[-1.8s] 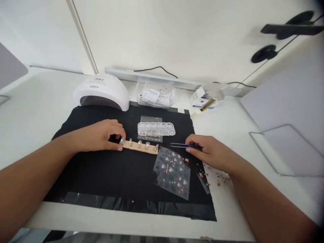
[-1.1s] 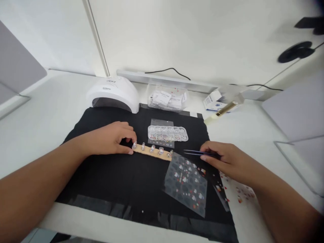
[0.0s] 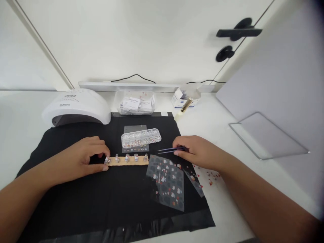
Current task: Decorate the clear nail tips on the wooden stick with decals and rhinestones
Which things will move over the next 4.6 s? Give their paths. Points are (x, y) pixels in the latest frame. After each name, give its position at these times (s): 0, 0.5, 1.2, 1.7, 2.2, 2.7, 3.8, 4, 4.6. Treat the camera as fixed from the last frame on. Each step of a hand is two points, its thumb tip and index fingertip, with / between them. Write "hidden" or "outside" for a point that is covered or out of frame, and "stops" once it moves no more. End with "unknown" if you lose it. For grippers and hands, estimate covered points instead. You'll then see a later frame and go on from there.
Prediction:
purple tweezers: (174, 149) (176, 143) (176, 144) (177, 145) (177, 140) hidden (142, 144) (139, 139) (137, 152)
wooden stick with clear nail tips: (127, 161) (128, 161) (133, 162) stops
left hand: (108, 166)/(107, 161) (111, 165)/(109, 162) (114, 170)/(113, 166) (105, 159)/(110, 164) (99, 148)/(103, 151) (99, 150)/(104, 152) (109, 160)/(113, 157) (108, 156)/(110, 156) (110, 182)/(114, 187)
right hand: (175, 150)/(177, 152) (177, 144)/(179, 147) (176, 146)/(181, 150) (175, 146)/(180, 149) (177, 142)/(182, 145) unknown

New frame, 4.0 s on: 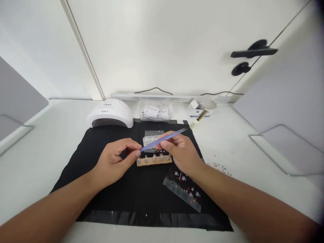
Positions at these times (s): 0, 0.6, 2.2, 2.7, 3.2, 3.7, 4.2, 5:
purple tweezers: (164, 139) (164, 149) hidden (173, 134) (172, 135) (172, 136) (177, 135) (195, 141)
small clear decal sheet: (154, 134) (154, 134) (154, 134) (154, 134) (154, 134) (154, 134) (152, 138) (142, 133)
left hand: (139, 151)/(141, 151) (144, 168)/(148, 170) (136, 165)/(153, 157) (140, 149)/(145, 144) (141, 151)/(145, 145) (143, 156)/(148, 150) (141, 148)/(144, 146) (135, 140)/(131, 127)
right hand: (158, 142)/(158, 142) (161, 153)/(156, 151) unknown

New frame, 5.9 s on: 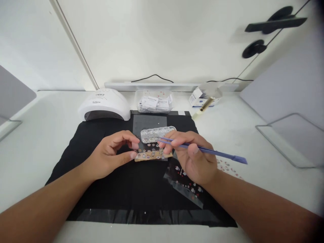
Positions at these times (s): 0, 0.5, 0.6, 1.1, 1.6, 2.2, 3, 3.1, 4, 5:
purple tweezers: (200, 149) (194, 156) (194, 156) (194, 156) (194, 155) (195, 156) (185, 155) (184, 156) (183, 164) (180, 163)
small clear decal sheet: (150, 138) (148, 140) (147, 140) (146, 140) (145, 139) (145, 139) (145, 139) (144, 140) (141, 140) (141, 139)
left hand: (136, 153)/(140, 144) (138, 154)/(143, 143) (138, 154)/(144, 144) (137, 151)/(141, 143) (137, 150)/(140, 143) (136, 149)/(139, 142) (137, 150)/(140, 142) (137, 151)/(139, 141) (137, 150)/(142, 138) (137, 149)/(141, 138)
right hand: (193, 144)/(173, 145) (181, 153)/(164, 151) (181, 153)/(164, 152) (182, 153)/(165, 151) (180, 151)/(164, 150) (179, 152)/(163, 151) (173, 155)/(167, 151) (171, 155)/(166, 152) (166, 163)/(162, 160) (165, 163)/(161, 161)

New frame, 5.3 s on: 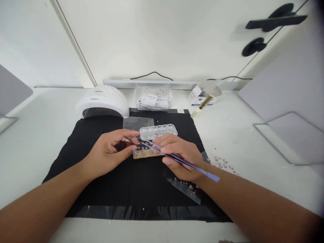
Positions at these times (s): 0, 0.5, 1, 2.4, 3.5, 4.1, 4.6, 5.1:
left hand: (135, 146)/(140, 135) (136, 146)/(140, 135) (135, 147)/(139, 128) stops
right hand: (163, 160)/(160, 156) (158, 156)/(156, 153) (158, 154)/(157, 151) stops

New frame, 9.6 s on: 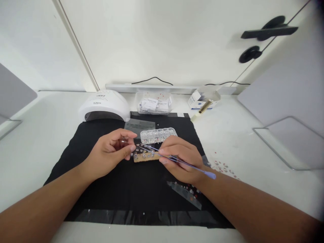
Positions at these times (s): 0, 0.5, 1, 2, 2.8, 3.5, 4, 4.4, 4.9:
purple tweezers: (176, 159) (175, 160) (174, 161) (182, 154) (179, 142) (181, 138) (182, 141) (181, 138) (181, 129)
small clear decal sheet: (140, 138) (142, 139) (142, 139) (140, 142) (140, 143) (136, 136) (130, 129) (127, 128) (131, 133)
left hand: (135, 146)/(136, 137) (136, 152)/(140, 140) (135, 152)/(141, 139) (133, 149)/(138, 139) (133, 149)/(137, 140) (128, 144)/(131, 136) (129, 135)/(126, 129) (128, 134)/(123, 125) (129, 136)/(128, 130)
right hand: (161, 157)/(159, 157) (159, 159)/(158, 159) (160, 159)/(158, 159) (163, 150)/(162, 151) (164, 138)/(163, 139) (167, 133)/(166, 133) (168, 136)/(166, 136) (168, 134)/(166, 132) (170, 125)/(169, 126)

